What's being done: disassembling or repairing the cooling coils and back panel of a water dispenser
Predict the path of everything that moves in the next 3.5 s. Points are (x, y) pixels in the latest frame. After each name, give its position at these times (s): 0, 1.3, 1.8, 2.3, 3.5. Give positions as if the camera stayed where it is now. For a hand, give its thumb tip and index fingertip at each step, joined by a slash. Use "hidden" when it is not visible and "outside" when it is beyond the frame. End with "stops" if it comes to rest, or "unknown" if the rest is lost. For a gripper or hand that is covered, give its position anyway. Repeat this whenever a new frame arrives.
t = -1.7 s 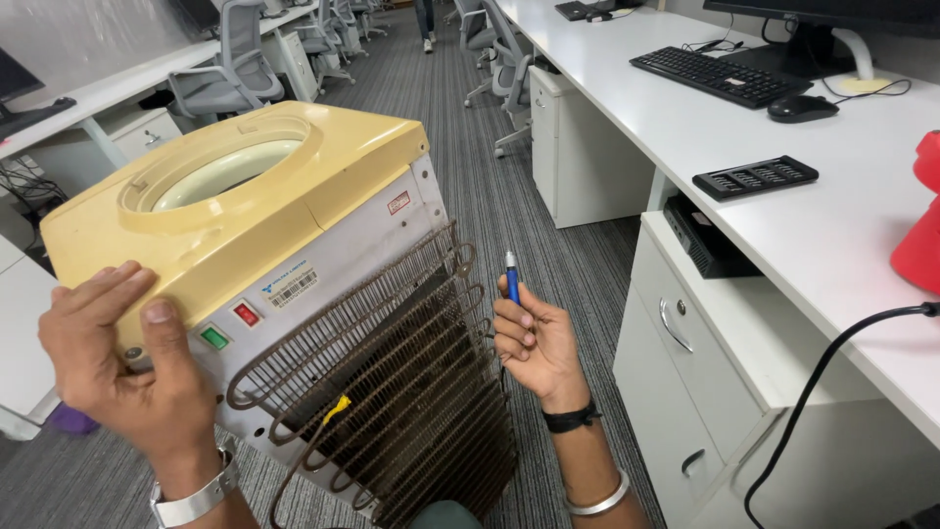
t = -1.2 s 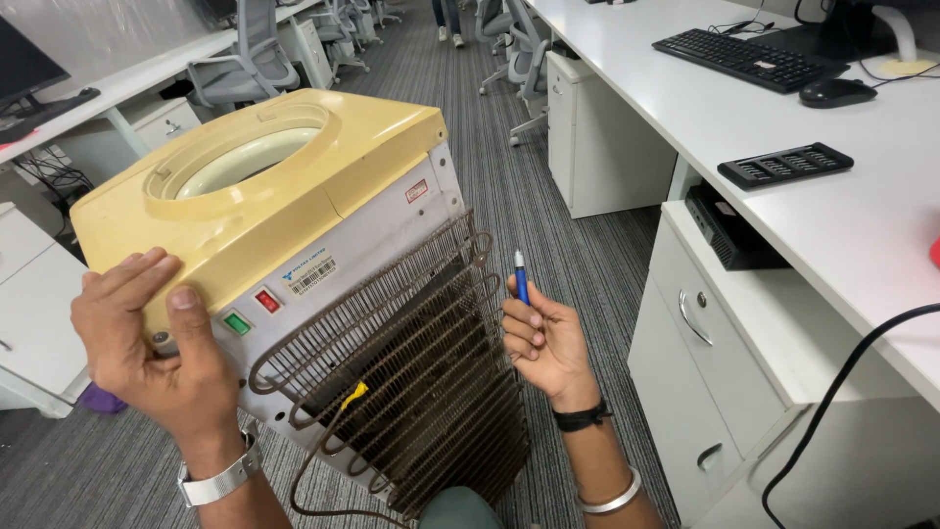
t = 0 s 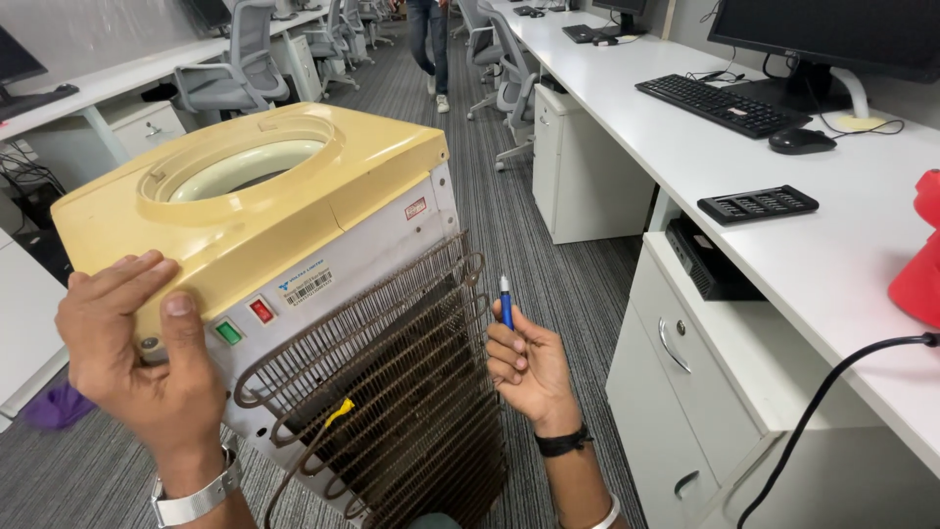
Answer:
blue screwdriver handle: (507, 309) (511, 325) (512, 369) (521, 393) (510, 496)
left hand: (185, 287)/(175, 274) (198, 289)/(184, 268) (188, 287)/(182, 271) (172, 298)/(170, 271) (486, 468)/(506, 485)
right hand: (517, 309)/(500, 311) (523, 321)/(501, 321) (526, 373)/(512, 361) (523, 400)/(516, 379) (520, 493)/(517, 527)

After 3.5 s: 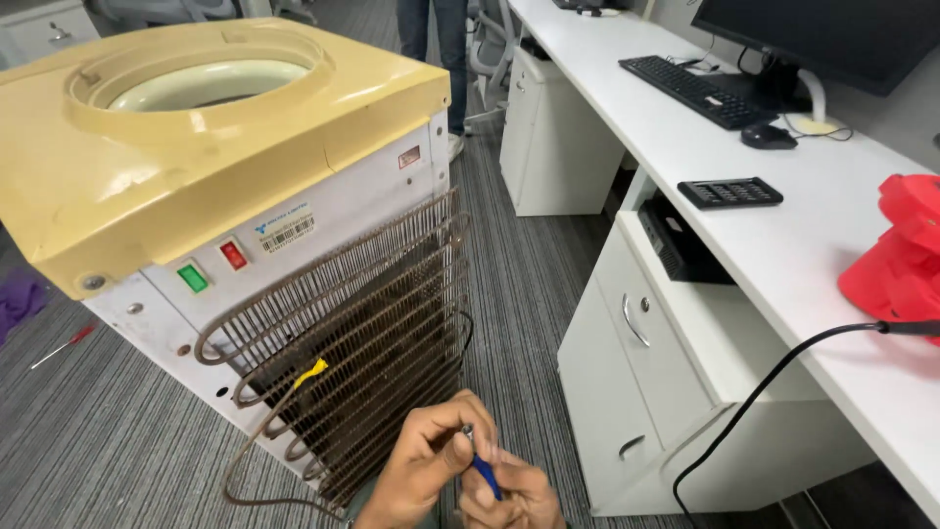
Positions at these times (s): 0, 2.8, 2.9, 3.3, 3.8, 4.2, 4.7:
water dispenser with yellow top: (279, 264) (279, 264) (279, 264) (279, 264) (307, 287) (297, 275) (295, 266)
right hand: (492, 465)/(488, 498) (486, 451)/(474, 469) (484, 463)/(473, 481) (496, 519)/outside (487, 355)/(480, 351) (451, 229)/(459, 227) (463, 232)/(462, 230)

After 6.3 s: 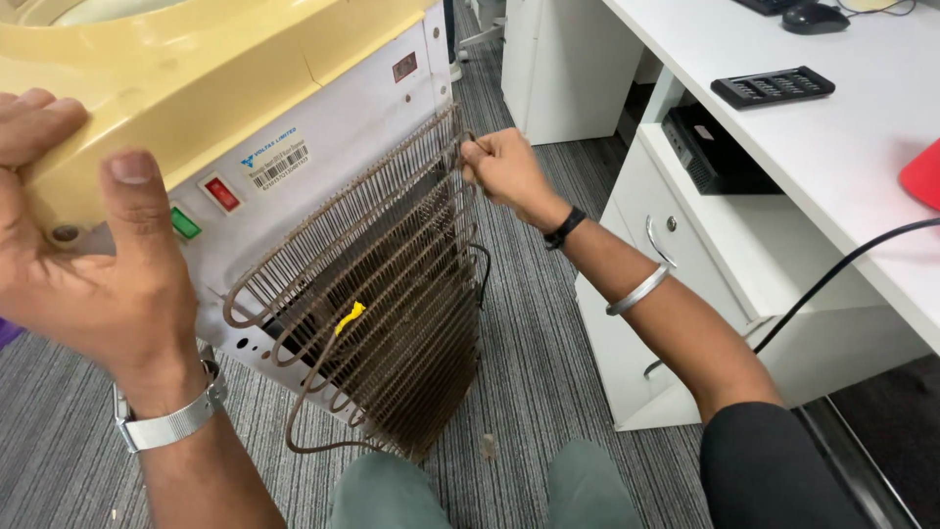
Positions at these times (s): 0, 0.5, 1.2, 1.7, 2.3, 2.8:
water dispenser with yellow top: (301, 209) (298, 208) (294, 200) (282, 209) stops
left hand: (127, 149)/(70, 115) (104, 156)/(76, 125) (84, 140)/(66, 119) (76, 133)/(67, 124) (87, 134)/(75, 118) (79, 133)/(73, 124)
right hand: (462, 148)/(468, 174) (468, 161)/(487, 163) (449, 158)/(471, 175) (473, 178)/(468, 156) (462, 166)/(468, 156) (468, 169)/(474, 179)

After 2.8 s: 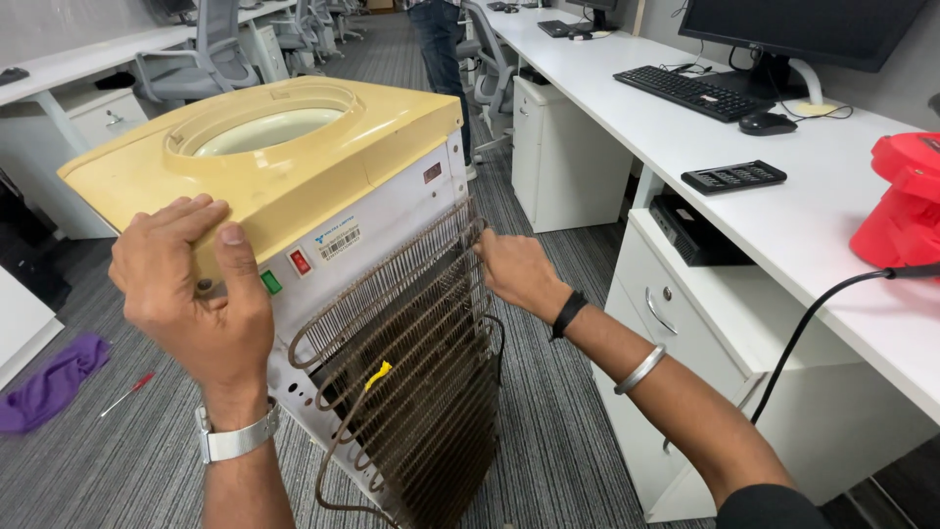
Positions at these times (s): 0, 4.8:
water dispenser with yellow top: (350, 282) (307, 309)
right hand: (489, 248)/(494, 256) (511, 403)/(495, 388)

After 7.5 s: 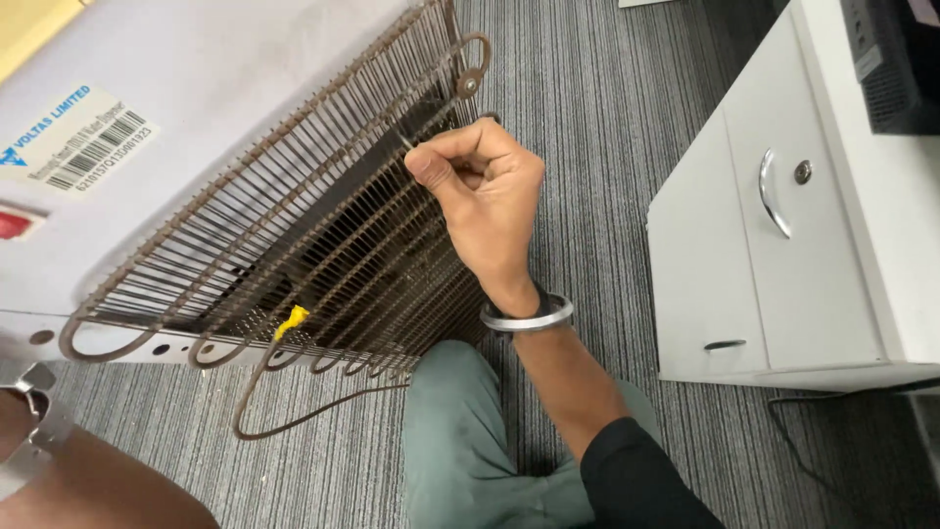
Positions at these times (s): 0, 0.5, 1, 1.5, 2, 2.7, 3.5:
water dispenser with yellow top: hidden hidden (149, 178) (211, 231) (294, 256) (288, 271) (261, 227)
thin metal screwdriver bit: (407, 144) (412, 127) (400, 183) (334, 220) (302, 331) (293, 356) (253, 347)
right hand: (415, 155)/(428, 159) (419, 133)/(434, 138) (441, 190)/(453, 183) (357, 237)/(372, 213) (328, 355)/(348, 326) (321, 372)/(334, 342) (277, 341)/(291, 329)

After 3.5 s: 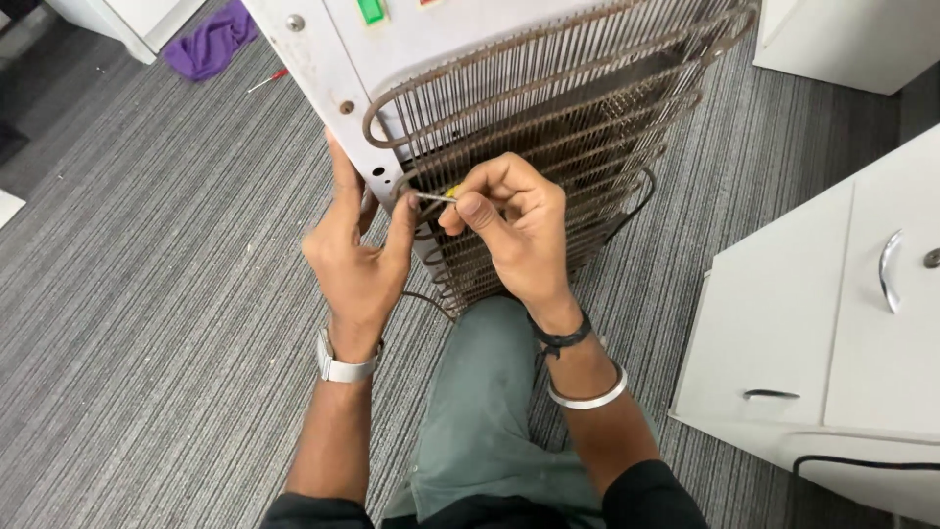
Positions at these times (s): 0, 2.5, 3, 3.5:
water dispenser with yellow top: (485, 103) hidden hidden (506, 124)
thin metal screwdriver bit: (436, 197) (397, 198) (386, 190) hidden
right hand: (464, 197)/(466, 198) (394, 203)/(415, 188) (395, 200)/(404, 190) (407, 187)/(419, 184)

